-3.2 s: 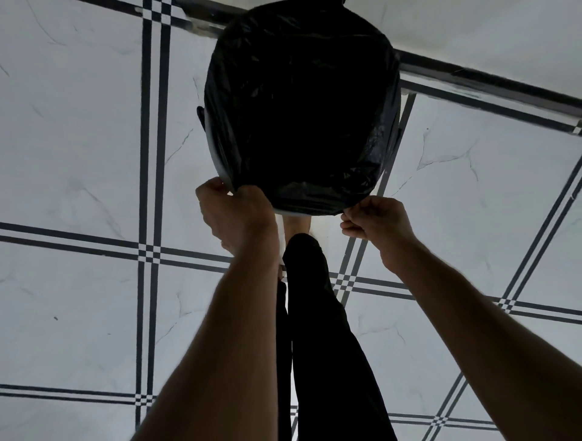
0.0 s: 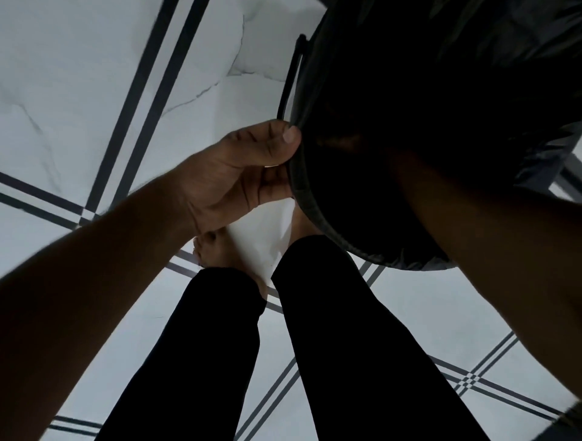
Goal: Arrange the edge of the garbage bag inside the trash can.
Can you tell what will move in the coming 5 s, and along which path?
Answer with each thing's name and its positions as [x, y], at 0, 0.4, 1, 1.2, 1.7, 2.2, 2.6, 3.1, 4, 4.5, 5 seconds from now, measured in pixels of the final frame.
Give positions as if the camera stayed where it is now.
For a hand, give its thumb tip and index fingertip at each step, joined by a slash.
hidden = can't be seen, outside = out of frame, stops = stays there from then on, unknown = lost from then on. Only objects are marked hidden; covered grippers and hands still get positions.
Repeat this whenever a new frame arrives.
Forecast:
black garbage bag: [427, 114] [436, 100] [436, 105] [440, 108] [432, 108] [437, 108] [448, 107] [439, 113] [442, 111] [421, 113] [395, 121]
left hand: [299, 137]/[313, 144] [297, 134]/[300, 135] [301, 129]/[306, 135] [302, 129]/[305, 138] [300, 134]/[306, 140] [296, 127]/[300, 133] [251, 130]/[307, 160] [256, 156]/[311, 175] [269, 98]/[306, 112] unknown

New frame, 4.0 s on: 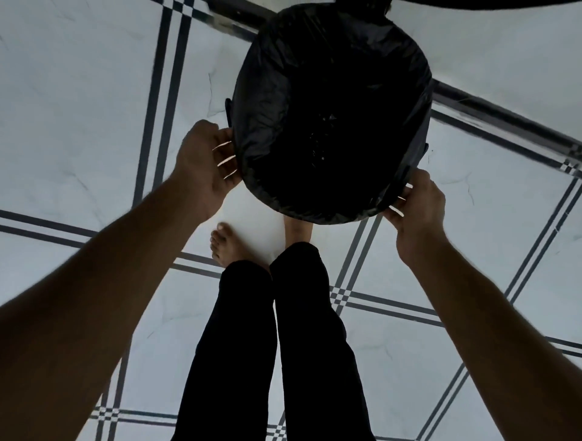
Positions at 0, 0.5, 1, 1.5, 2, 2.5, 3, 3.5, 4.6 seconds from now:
right hand: [409, 175]/[395, 173] [428, 106]/[432, 91] [447, 76]/[429, 60] [408, 22]/[393, 54] [429, 88]/[425, 91] [453, 111]/[453, 122] [421, 157]/[423, 166] [414, 155]/[396, 159] [415, 191]/[376, 190]

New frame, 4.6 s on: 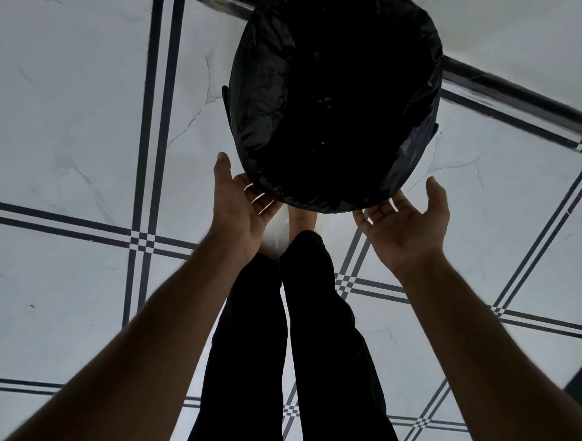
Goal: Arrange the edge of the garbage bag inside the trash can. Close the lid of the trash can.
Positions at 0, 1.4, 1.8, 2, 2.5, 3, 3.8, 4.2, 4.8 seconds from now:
left hand: [227, 154]/[266, 166] [206, 137]/[248, 153] [210, 124]/[255, 140] [213, 131]/[256, 148] [222, 147]/[248, 159] [222, 149]/[250, 160] [223, 154]/[259, 163] [224, 152]/[264, 162] [221, 156]/[256, 167]
right hand: [424, 178]/[382, 178] [306, 133]/[311, 100] unknown

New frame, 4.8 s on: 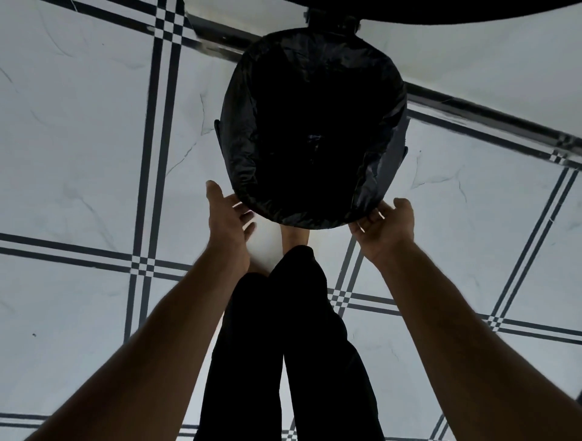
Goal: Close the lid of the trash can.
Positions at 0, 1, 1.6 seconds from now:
black trash can lid: [432, 10] [312, 131] [310, 131]
left hand: [214, 184]/[246, 192] [283, 204]/[250, 170] [281, 195]/[253, 167]
right hand: [389, 202]/[365, 195] [388, 215]/[381, 195] [354, 211]/[360, 192]

